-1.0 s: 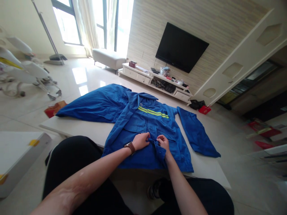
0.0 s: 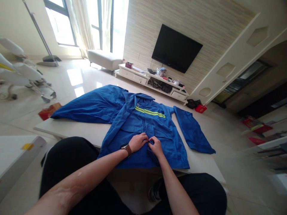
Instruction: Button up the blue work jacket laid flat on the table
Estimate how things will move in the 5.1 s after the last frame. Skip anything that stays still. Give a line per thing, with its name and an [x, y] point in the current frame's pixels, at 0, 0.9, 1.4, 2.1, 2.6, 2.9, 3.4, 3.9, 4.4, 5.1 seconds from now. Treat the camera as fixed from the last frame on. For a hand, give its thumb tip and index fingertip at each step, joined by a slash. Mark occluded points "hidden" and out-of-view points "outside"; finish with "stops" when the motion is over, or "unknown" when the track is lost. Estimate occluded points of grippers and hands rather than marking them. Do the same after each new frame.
blue work jacket with yellow reflective stripes: [147, 127] [148, 127] [147, 127] [148, 127] [147, 127] [148, 127] [148, 127] [149, 128] [148, 128] [148, 135]
left hand: [147, 141]/[148, 141] [151, 145]/[147, 142] [148, 142]/[147, 143] [148, 141]/[149, 142] [147, 141]/[147, 143] [147, 141]/[148, 141] [147, 139]/[149, 142] [148, 142]/[149, 142] [149, 147]/[149, 147] [148, 164]/[146, 163]
right hand: [149, 143]/[149, 142] [152, 137]/[152, 142] [149, 143]/[150, 142] [153, 140]/[151, 140] [151, 139]/[149, 139] [150, 141]/[150, 141] [154, 140]/[152, 140] [157, 138]/[157, 138] [156, 141]/[155, 141] [155, 154]/[154, 154]

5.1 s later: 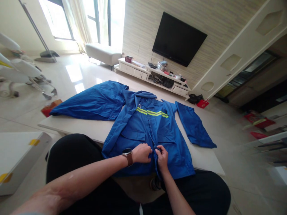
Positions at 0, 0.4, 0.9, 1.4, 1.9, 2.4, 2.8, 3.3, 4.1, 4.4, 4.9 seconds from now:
left hand: [150, 158]/[148, 157] [149, 154]/[146, 155] [153, 145]/[148, 145] [150, 143]/[148, 141] [149, 140]/[150, 142] [149, 140]/[150, 139] stops
right hand: [156, 149]/[156, 149] [160, 159]/[160, 159] [169, 149]/[164, 144] [152, 140]/[152, 142] [154, 138]/[154, 140] [153, 140]/[153, 140] [153, 140]/[152, 139] [153, 139]/[153, 139] [154, 138]/[154, 139] stops

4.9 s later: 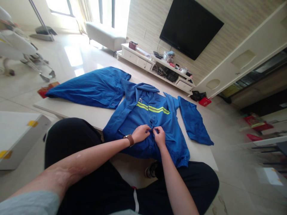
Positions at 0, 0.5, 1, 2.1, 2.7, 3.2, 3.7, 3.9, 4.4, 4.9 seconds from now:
blue work jacket with yellow reflective stripes: [151, 125] [151, 125] [152, 131] [149, 135] [149, 138] stops
left hand: [148, 132]/[151, 132] [149, 134]/[151, 133] [151, 138]/[149, 139] [148, 138]/[146, 139] [150, 138]/[149, 133] [147, 136]/[149, 136] stops
right hand: [154, 129]/[154, 130] [157, 130]/[157, 131] [157, 139]/[157, 141] [152, 138]/[152, 134] [152, 139]/[151, 140] [151, 137]/[151, 137] [149, 139]/[151, 138] stops

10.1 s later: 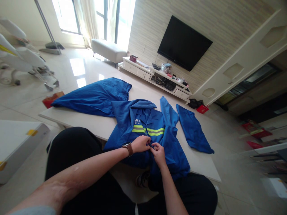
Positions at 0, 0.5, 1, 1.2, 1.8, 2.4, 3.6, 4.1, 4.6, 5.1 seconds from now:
left hand: [148, 146]/[148, 145] [148, 145]/[150, 146] [147, 144]/[149, 146] [147, 144]/[149, 146] [146, 148]/[148, 149] [149, 144]/[149, 142] [147, 135]/[146, 134] [146, 134]/[147, 135] [147, 138]/[148, 139] [142, 111]/[141, 105]
right hand: [150, 147]/[151, 147] [151, 147]/[151, 146] [151, 144]/[152, 145] [152, 143]/[151, 145] [157, 142]/[156, 144] [152, 132]/[150, 130] [152, 134]/[151, 136] [151, 135]/[151, 136] [152, 132]/[151, 134] [162, 119]/[163, 117]

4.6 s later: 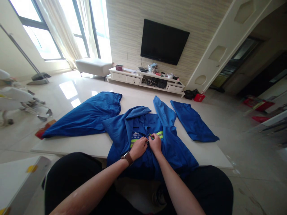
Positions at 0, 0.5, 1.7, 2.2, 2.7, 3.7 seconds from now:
left hand: [146, 144]/[148, 144] [135, 118]/[133, 112] [79, 130]/[80, 123] unknown
right hand: [150, 136]/[150, 138] [158, 120]/[158, 118] [162, 124]/[160, 118] unknown

